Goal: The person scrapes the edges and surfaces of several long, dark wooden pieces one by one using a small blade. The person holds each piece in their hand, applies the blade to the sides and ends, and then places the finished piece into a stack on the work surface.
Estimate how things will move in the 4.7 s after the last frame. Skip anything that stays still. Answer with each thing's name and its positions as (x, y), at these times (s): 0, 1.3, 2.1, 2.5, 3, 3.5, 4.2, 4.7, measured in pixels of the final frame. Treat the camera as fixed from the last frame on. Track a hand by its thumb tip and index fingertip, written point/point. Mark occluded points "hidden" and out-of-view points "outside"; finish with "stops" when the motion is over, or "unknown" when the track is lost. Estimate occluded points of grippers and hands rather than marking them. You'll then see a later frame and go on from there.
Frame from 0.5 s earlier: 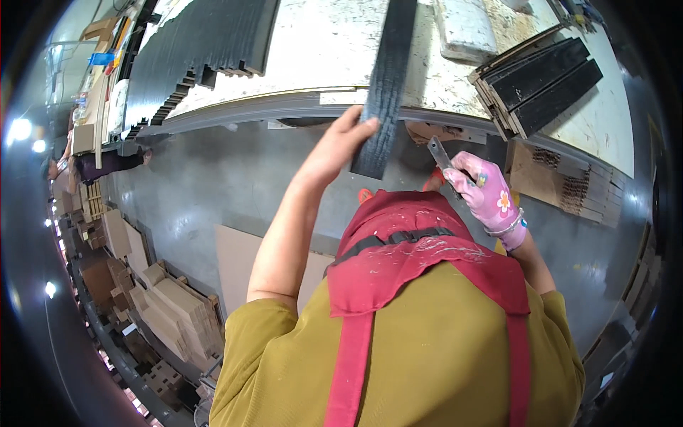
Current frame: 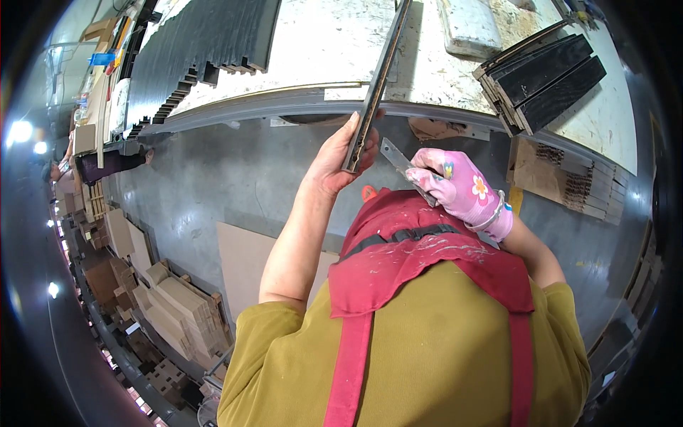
small metal scraper blade: (406, 169) (487, 108) outside outside outside (524, 27) (583, 108) hidden
long dark wooden plank: (380, 77) (362, 79) (370, 81) (347, 69) (344, 79) outside (279, 2) (279, 2)
left hand: (355, 111)/(381, 115) (346, 163)/(360, 163) (353, 129)/(363, 147) (317, 62)/(330, 94) (325, 67)/(331, 95) outside (484, 117)/(483, 68) (491, 114)/(484, 77)
right hand: (413, 173)/(422, 180) (492, 116)/(493, 125) outside outside outside (530, 31)/(530, 46) (584, 113)/(578, 117) (567, 55)/(566, 60)

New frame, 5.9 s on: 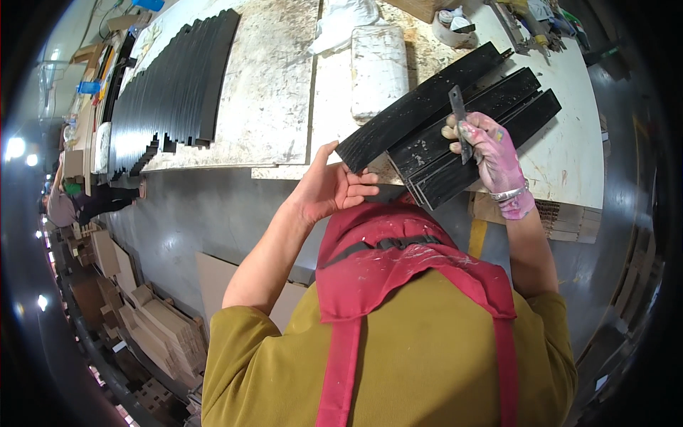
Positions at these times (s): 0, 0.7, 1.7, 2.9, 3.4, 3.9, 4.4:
small metal scraper blade: (461, 122) (416, 98) (425, 165) hidden hidden (375, 85) (426, 64)
long dark wooden plank: (418, 105) (362, 104) (350, 87) (277, 129) (286, 115) (301, 109) (309, 107)
left hand: (333, 138)/(367, 170) (342, 129)/(350, 159) (382, 95)/(413, 99) (300, 179)/(318, 157) (266, 178)/(285, 160) (254, 180)/(272, 165) (271, 170)/(295, 170)
right hand: (465, 125)/(460, 132) (421, 97)/(416, 96) (419, 169)/(426, 166) (349, 142)/(347, 138) (397, 73)/(402, 81) (394, 77)/(397, 79) (425, 63)/(426, 67)

